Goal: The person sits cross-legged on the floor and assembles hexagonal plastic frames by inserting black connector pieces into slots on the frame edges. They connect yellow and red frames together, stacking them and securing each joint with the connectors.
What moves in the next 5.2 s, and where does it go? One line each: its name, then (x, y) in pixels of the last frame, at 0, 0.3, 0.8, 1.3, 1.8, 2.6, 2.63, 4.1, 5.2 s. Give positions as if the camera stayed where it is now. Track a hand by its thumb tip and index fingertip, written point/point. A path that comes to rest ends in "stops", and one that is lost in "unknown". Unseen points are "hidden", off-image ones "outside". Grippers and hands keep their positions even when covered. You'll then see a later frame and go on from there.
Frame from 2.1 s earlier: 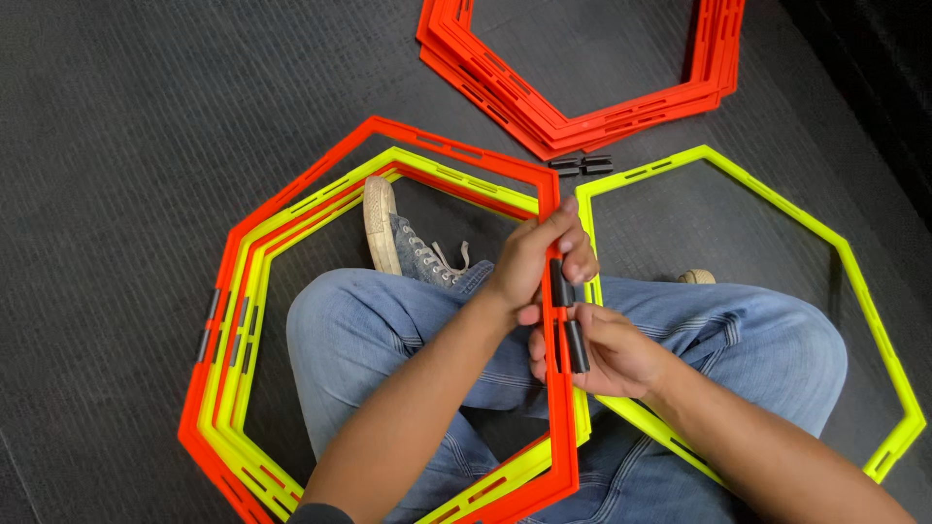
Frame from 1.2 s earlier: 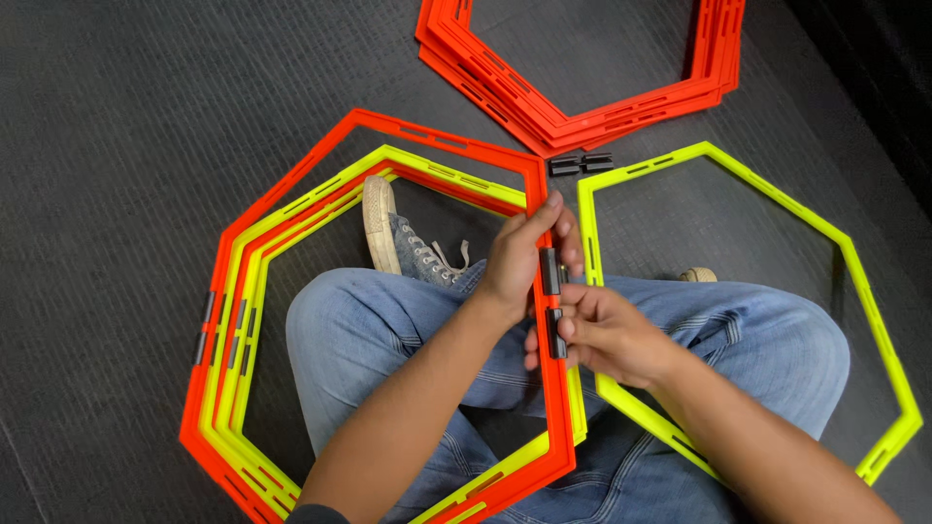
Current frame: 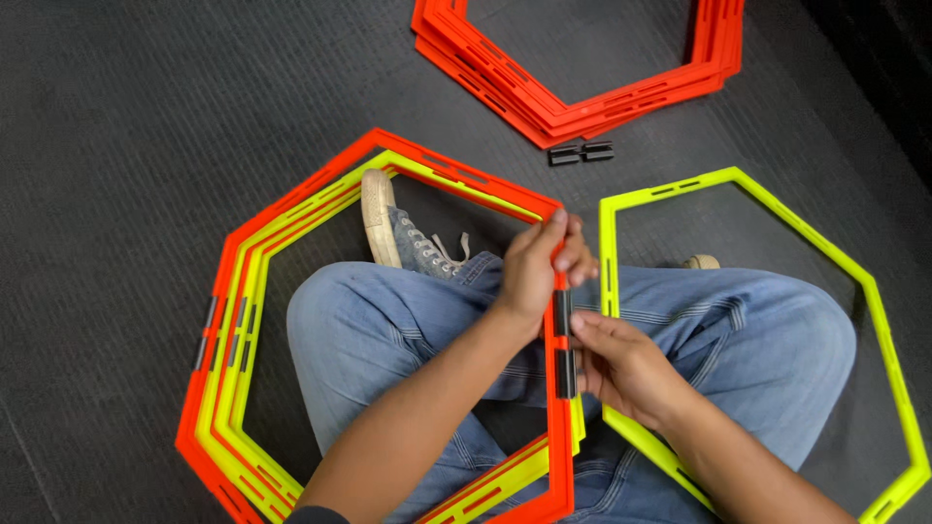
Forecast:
right hand: (571, 325)/(548, 338) (560, 324)/(577, 337) (563, 324)/(540, 318) (538, 339)/(552, 319) (583, 320)/(543, 315) (548, 338)/(543, 317) (546, 339)/(544, 317) (577, 324)/(544, 287) (555, 345)/(557, 315)

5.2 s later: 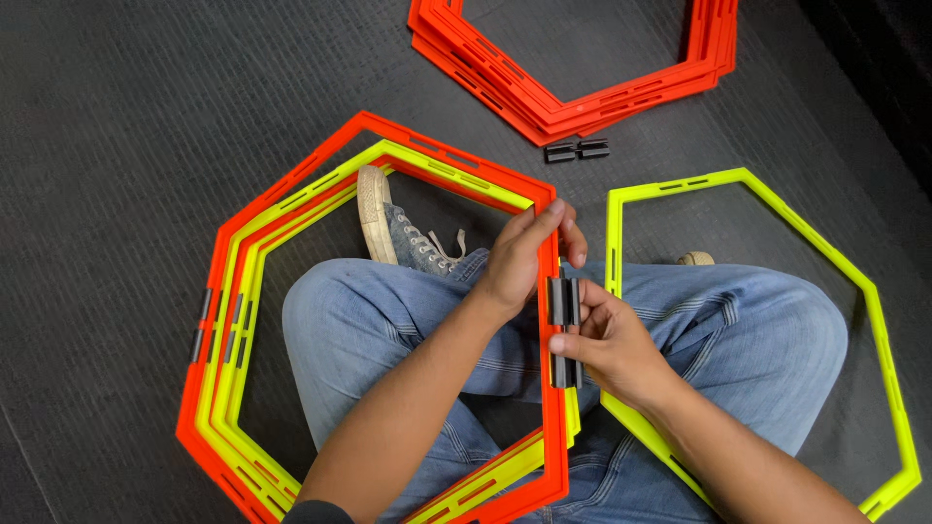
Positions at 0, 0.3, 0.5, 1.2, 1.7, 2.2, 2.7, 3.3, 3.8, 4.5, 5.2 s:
yellow plastic frame: (757, 354) (757, 354) (757, 354) (757, 354) (757, 354) (757, 354) (757, 354) (757, 354) (757, 354) (736, 322) (775, 289)
black connector clip: (565, 333) (563, 330) (564, 334) (556, 336) (560, 326) (546, 332) (548, 331) (545, 331) (543, 316) (549, 318) (542, 325)
left hand: (558, 202)/(573, 225) (556, 201)/(574, 224) (562, 206)/(579, 229) (569, 209)/(579, 232) (558, 202)/(571, 224) (551, 200)/(565, 224) (557, 200)/(570, 226) (531, 202)/(543, 227) (555, 253)/(543, 254) (556, 273)/(546, 259) (546, 257)/(558, 253)
right hand: (549, 340)/(551, 310) (585, 304)/(539, 290) (579, 310)/(538, 302) (537, 325)/(552, 305) (573, 310)/(535, 293) (561, 316)/(537, 300) (562, 318)/(528, 309) (545, 321)/(545, 309) (618, 251)/(648, 223) (575, 146)/(572, 166) (528, 188)/(533, 163)

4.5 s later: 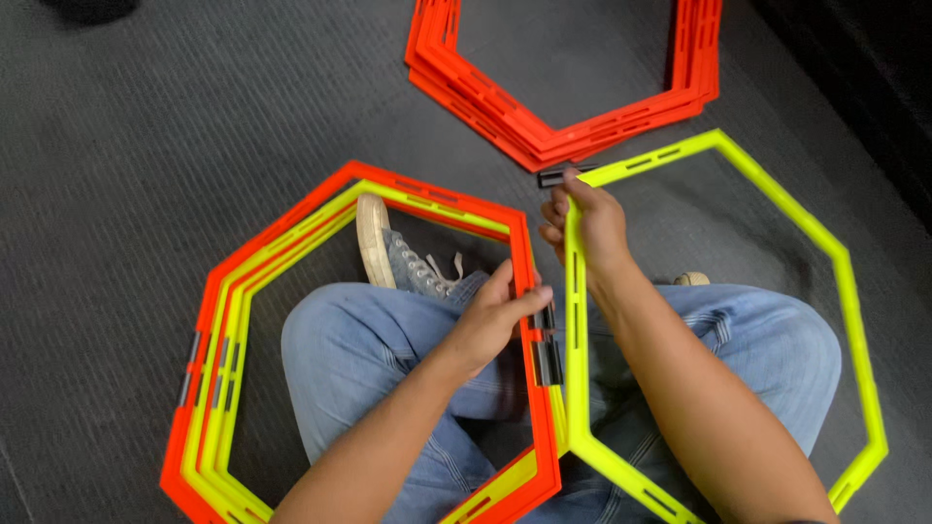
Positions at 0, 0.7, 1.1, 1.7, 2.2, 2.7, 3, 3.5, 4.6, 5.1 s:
linked stack of red and yellow frames: (361, 367) (365, 362) (365, 365) (366, 362) (366, 359) (369, 348) stops
yellow plastic frame: (724, 341) (759, 308) (769, 311) (762, 333) (766, 295) (674, 315) (741, 295) (733, 281) (725, 276) (716, 305)
black connector clip: (545, 339) (538, 346) (542, 357) (544, 357) (542, 355) (540, 355) stops
left hand: (550, 295)/(541, 281) (540, 278)/(552, 274) (559, 300)/(562, 295) (566, 298)/(567, 295) (558, 291)/(556, 298) (555, 284)/(555, 285) (566, 319)/(561, 309) (564, 346)/(549, 321) (566, 337)/(544, 322) (568, 352)/(549, 334)
right hand: (565, 171)/(562, 191) (520, 212)/(525, 188) (528, 229)/(534, 195) (603, 186)/(590, 185) (602, 174)/(591, 174) (537, 209)/(571, 184) (537, 209)/(582, 176) (534, 214)/(578, 177) (533, 225)/(563, 198) (540, 206)/(564, 197)

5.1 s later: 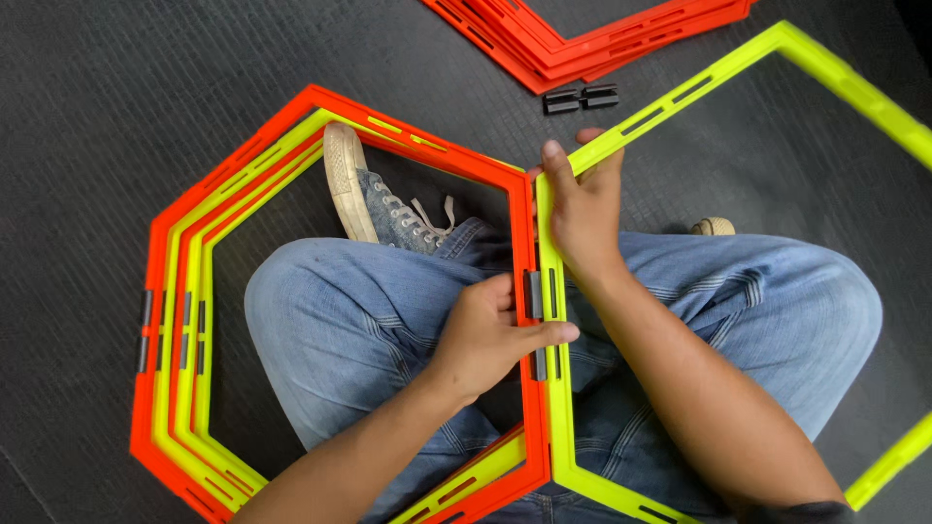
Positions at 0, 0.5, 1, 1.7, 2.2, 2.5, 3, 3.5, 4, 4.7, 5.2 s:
linked stack of red and yellow frames: (341, 320) (348, 337) (353, 346) (354, 327) (352, 324) (357, 321) (359, 327) (361, 325) (358, 330) (357, 341) (360, 368)
yellow plastic frame: (772, 291) (802, 272) (816, 282) (797, 274) (795, 270) (817, 282) (810, 280) (794, 292) (806, 300) (843, 324) (832, 370)
black connector clip: (536, 326) (540, 337) (545, 346) (543, 344) (536, 340) (542, 345) (544, 354) (546, 354) (542, 358) (545, 382) (545, 406)
left hand: (576, 329)/(553, 302) (591, 363)/(553, 309) (572, 349)/(563, 310) (547, 331)/(553, 302) (540, 330)/(552, 308) (548, 342)/(561, 304) (552, 346)/(555, 323) (551, 337)/(558, 310) (540, 334)/(539, 293) (576, 402)/(564, 334) (576, 430)/(581, 373)
right hand: (549, 148)/(578, 135) (553, 153)/(588, 146) (563, 166)/(599, 155) (560, 180)/(593, 164) (558, 172)/(583, 168) (566, 166)/(596, 160) (571, 169)/(606, 159) (561, 185)/(592, 175) (556, 188)/(588, 179) (573, 197)/(614, 189) (585, 204)/(612, 201)

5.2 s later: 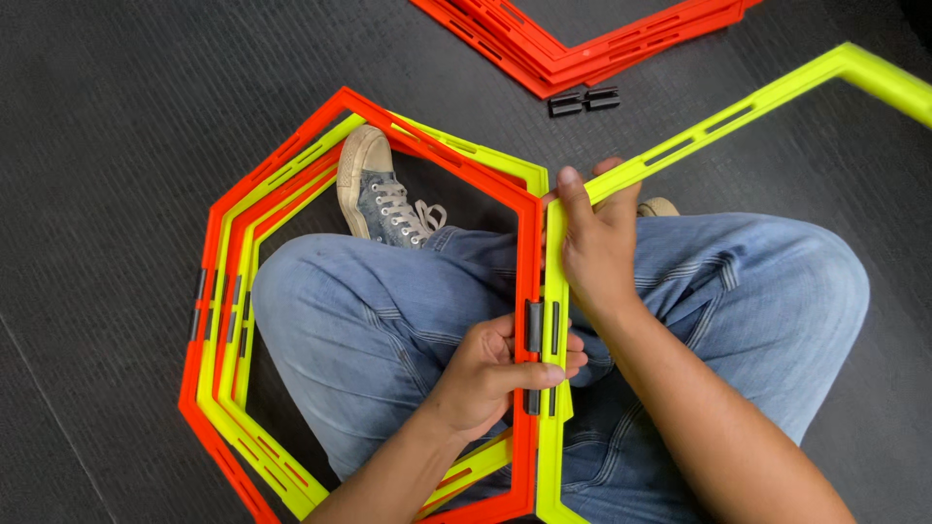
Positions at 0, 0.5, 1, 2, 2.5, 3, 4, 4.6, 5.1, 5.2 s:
linked stack of red and yellow frames: (366, 317) (371, 305) (367, 299) (347, 298) (355, 301) (363, 304) (363, 305) (376, 294) stops
yellow plastic frame: (804, 314) (797, 300) (790, 301) (789, 308) (789, 307) (792, 300) (782, 291) (775, 259) (776, 293) (758, 307)
black connector clip: (533, 358) (536, 333) (539, 332) (536, 326) (538, 326) (534, 331) (529, 325) (532, 314) (527, 328) (526, 331)
left hand: (560, 377)/(569, 329) (574, 352)/(571, 305) (565, 350)/(560, 309) (561, 339)/(554, 324) (563, 340)/(553, 321) (561, 347)/(556, 327) (566, 319)/(555, 298) (574, 312)/(549, 297) (566, 324)/(554, 296) (566, 327)/(555, 299)
right hand: (569, 173)/(594, 171) (537, 209)/(534, 241) (539, 291)/(539, 296) (530, 312)/(541, 299) (525, 222)/(545, 269) (530, 220)/(554, 283) (594, 127)/(595, 137) (595, 122)/(600, 131) (589, 138)/(588, 148) (590, 141)/(587, 150)

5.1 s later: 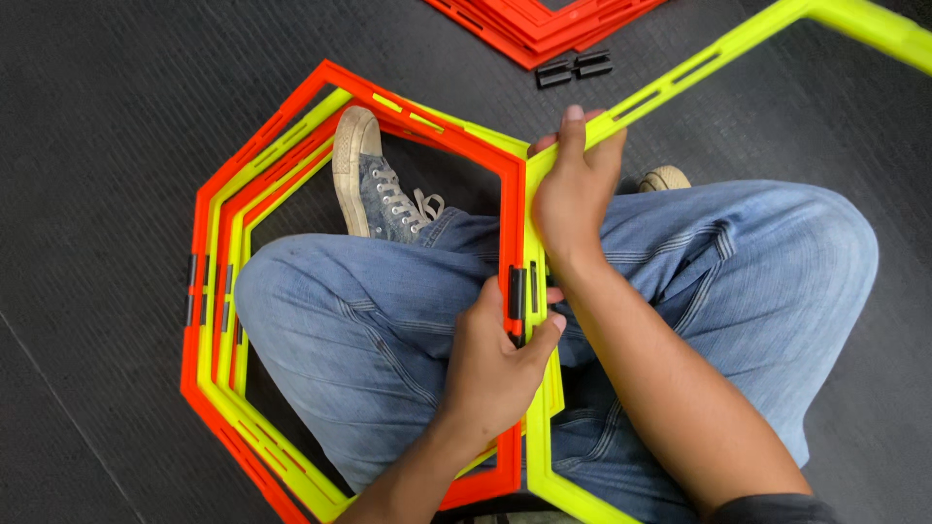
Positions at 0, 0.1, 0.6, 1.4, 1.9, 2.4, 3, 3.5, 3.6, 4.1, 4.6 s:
linked stack of red and yellow frames: (358, 300) (358, 299) (357, 302) (358, 308) (355, 305) (353, 309) (351, 309) (345, 305) (342, 306) (342, 324) (342, 320)
yellow plastic frame: (786, 274) (766, 290) (777, 279) (764, 298) (743, 306) (817, 288) (781, 298) (780, 308) (705, 320) (677, 349) (799, 315)
black connector clip: (517, 325) (516, 327) (520, 332) (522, 325) (520, 327) (523, 332) (519, 335) (518, 340) (520, 343) (513, 367) (515, 362)
left hand: (558, 318)/(545, 289) (557, 322)/(546, 292) (539, 300)/(531, 311) (520, 275)/(531, 305) (517, 279)/(539, 298) (565, 359)/(541, 316) (567, 348)/(558, 329) (547, 354)/(538, 335) (552, 366)/(539, 340) (565, 256)/(509, 297) (555, 235)/(558, 269)
right hand: (576, 114)/(577, 126) (578, 118)/(576, 128) (560, 144)/(574, 140) (564, 150)/(578, 144) (557, 156)/(570, 147) (537, 185)/(572, 148) (532, 189)/(558, 150) (522, 330)/(518, 318) (527, 343)/(517, 321) (504, 385)/(507, 376) (520, 368)/(510, 346)

